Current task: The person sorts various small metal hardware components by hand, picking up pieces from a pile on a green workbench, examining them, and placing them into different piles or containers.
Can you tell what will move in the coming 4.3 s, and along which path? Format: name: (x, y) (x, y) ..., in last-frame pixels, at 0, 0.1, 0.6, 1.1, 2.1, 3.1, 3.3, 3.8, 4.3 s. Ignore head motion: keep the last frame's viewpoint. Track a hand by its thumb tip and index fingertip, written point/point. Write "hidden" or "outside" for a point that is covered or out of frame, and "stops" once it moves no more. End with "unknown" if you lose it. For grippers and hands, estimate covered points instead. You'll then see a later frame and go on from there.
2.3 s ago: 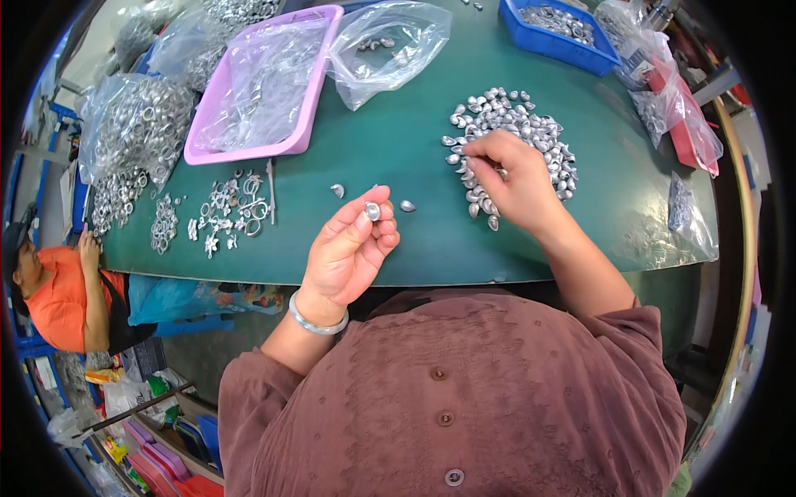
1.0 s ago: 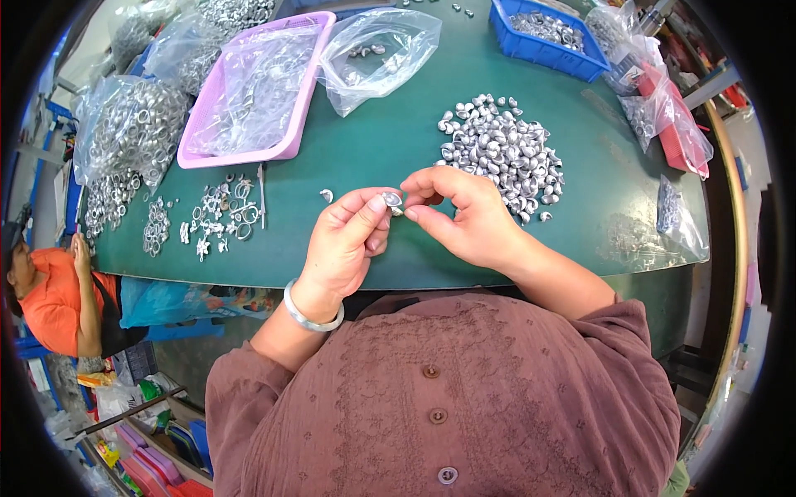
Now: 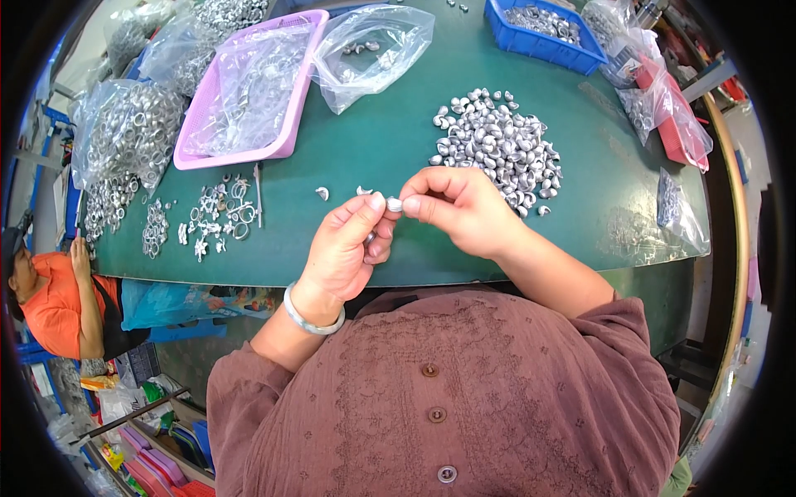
silver teardrop metal shell: (394, 205) (399, 200) (396, 205) (383, 224) hidden (378, 230) (378, 228) (378, 238) (377, 242)
silver teardrop metal shell: hidden hidden hidden hidden (405, 204) (394, 206) (387, 210) (377, 228) (376, 232)
left hand: (372, 195)/(390, 208) (371, 194)/(393, 211) (379, 195)/(392, 214) (371, 207)/(393, 207) (389, 202)/(393, 195) (380, 195)/(390, 209) (375, 200)/(384, 209) (375, 209)/(386, 209) (378, 211)/(387, 213)
right hand: (409, 206)/(406, 206) (412, 196)/(406, 203) (423, 190)/(412, 195) (450, 171)/(450, 166) (406, 216)/(412, 198) (424, 192)/(407, 196) (455, 162)/(445, 155) (456, 174)/(453, 169) (447, 172)/(448, 167)

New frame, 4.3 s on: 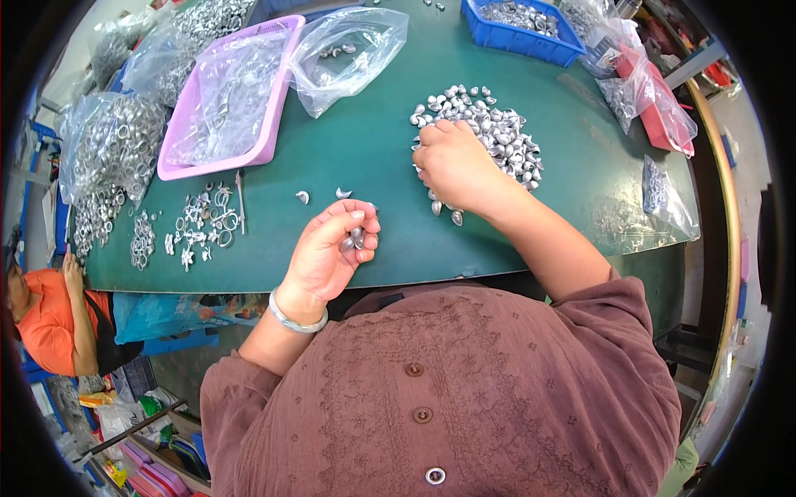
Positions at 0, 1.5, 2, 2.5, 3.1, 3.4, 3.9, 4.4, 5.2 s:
silver teardrop metal shell: (347, 244) hidden hidden hidden (355, 240) (359, 225) hidden hidden hidden
silver teardrop metal shell: (358, 242) hidden hidden hidden (361, 231) (372, 225) hidden hidden hidden
left hand: (357, 211)/(366, 213) (379, 215)/(383, 195) (385, 216)/(385, 201) (378, 206)/(383, 206) (363, 190)/(378, 211) (366, 178)/(384, 190) (309, 31)/(313, 36) (324, 104)/(334, 98) (352, 176)/(359, 170)
right hand: (426, 170)/(427, 165) (399, 208)/(394, 193) (400, 207)/(395, 193) (398, 208)/(394, 198) (396, 197)/(386, 201) (408, 205)/(404, 197) (453, 143)/(448, 137) (431, 155)/(428, 151) (375, 159)/(369, 166)

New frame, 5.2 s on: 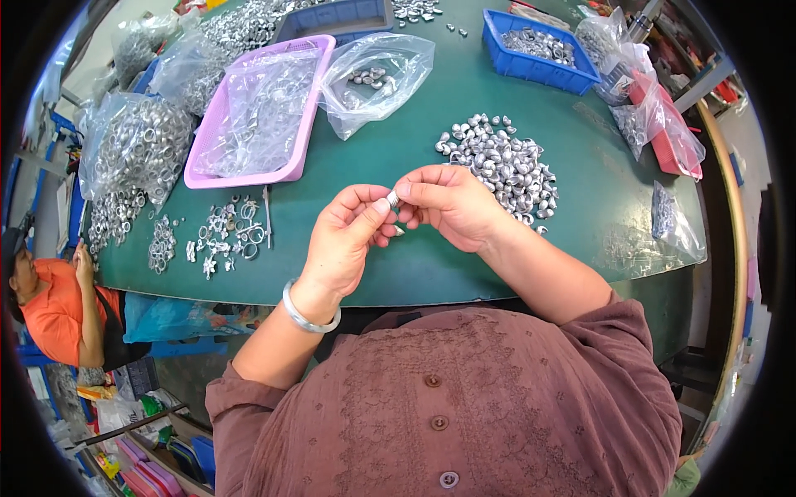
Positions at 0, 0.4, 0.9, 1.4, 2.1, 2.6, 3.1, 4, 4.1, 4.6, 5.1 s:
silver teardrop metal shell: (393, 198) (385, 205) (363, 222) (338, 238) (354, 248) (345, 252) (339, 255) (346, 260) (345, 262) (325, 284) (308, 285)
silver teardrop metal shell: (398, 230) (398, 230) (398, 230) (395, 231) (356, 238) (349, 239) (344, 242) (350, 247) (350, 249) (337, 274) (312, 278)
silver teardrop metal shell: (369, 216) (369, 216) (369, 216) (369, 216) (369, 216) (373, 215) (377, 213) (358, 240) (359, 241) (343, 263) (318, 265)
left hand: (382, 201)/(388, 195) (370, 203)/(382, 199) (346, 219)/(355, 210) (329, 234)/(339, 222) (341, 239)/(356, 228) (334, 234)/(350, 237) (327, 238)/(343, 239) (333, 242)/(351, 241) (335, 243)/(352, 243) (328, 259)/(338, 263) (307, 263)/(315, 267)
right hand: (405, 185)/(398, 192) (400, 200)/(392, 205) (384, 219)/(377, 217) (404, 233)/(398, 223) (364, 241)/(354, 232) (378, 231)/(365, 216) (382, 220)/(371, 205) (367, 245)/(350, 231) (365, 246)/(351, 234) (353, 267)/(336, 257) (345, 214)/(340, 203)

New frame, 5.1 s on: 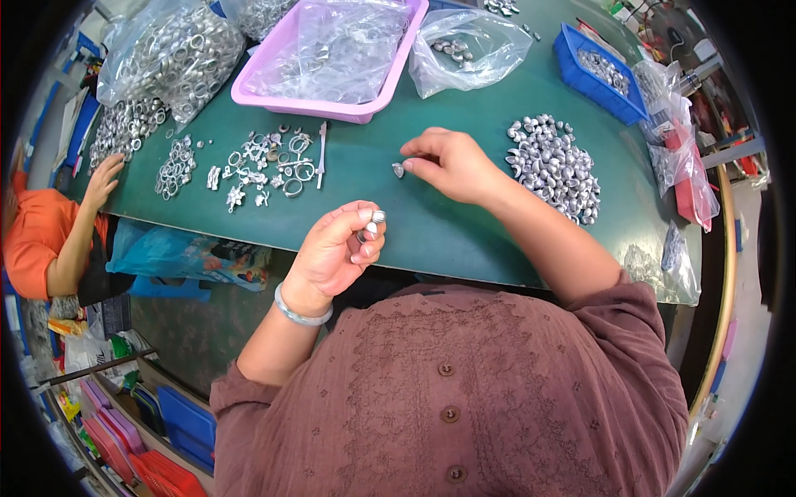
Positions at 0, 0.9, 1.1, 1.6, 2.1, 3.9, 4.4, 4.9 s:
silver teardrop metal shell: (362, 236) (322, 225) (312, 223) (261, 254) (204, 300) (120, 220) (124, 208) (128, 208)
silver teardrop metal shell: (371, 229) (319, 210) (307, 207) (252, 240) (191, 289) (111, 212) (116, 200) (121, 203)
silver teardrop metal shell: (378, 216) (316, 197) (302, 196) (238, 230) (181, 285) (104, 214) (109, 203) (112, 201)
silver teardrop metal shell: (398, 169) (343, 219) (329, 222) (260, 242) (196, 267) (110, 199) (113, 189) (116, 190)
left hand: (368, 212)/(374, 218) (302, 203)/(312, 200) (292, 203)/(299, 197) (234, 240)/(235, 231) (177, 288)/(178, 281) (107, 217)/(106, 212) (110, 207)/(110, 202) (115, 205)/(116, 200)
right hand: (409, 171)/(404, 159) (354, 223)/(336, 212) (341, 225)/(325, 216) (270, 238)/(259, 236) (198, 261)/(194, 257) (113, 192)/(111, 196) (114, 184)/(114, 187) (116, 185)/(116, 187)

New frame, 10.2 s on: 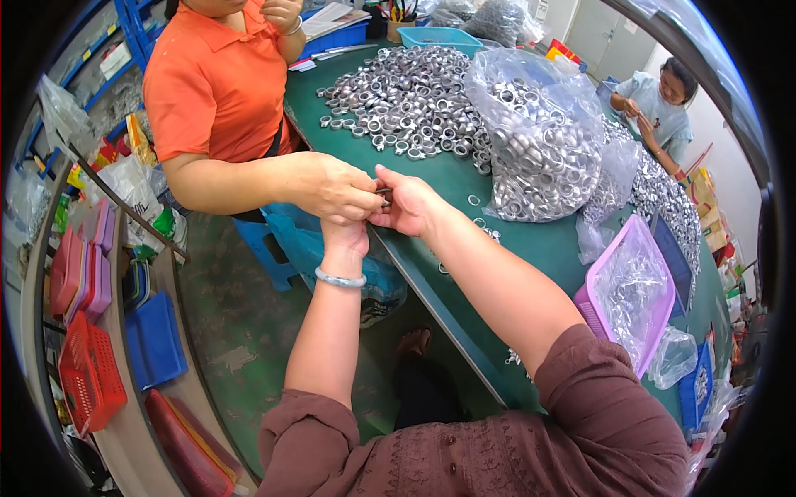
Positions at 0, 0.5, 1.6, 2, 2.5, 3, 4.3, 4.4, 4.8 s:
left hand: (349, 181)/(363, 177) (327, 195)/(343, 182) (460, 323)/(465, 237) (599, 385)/(618, 312) (609, 399)/(625, 374) (543, 416)/(565, 370) (564, 409)/(583, 374) (564, 409)/(582, 375) (559, 395)/(576, 373)
right hand: (378, 165)/(362, 184) (375, 167)/(349, 177) (486, 337)/(488, 322) (592, 390)/(599, 381) (607, 411)/(612, 405) (607, 381)/(592, 381) (580, 428)/(583, 426) (583, 428)/(583, 428) (621, 398)/(606, 406)

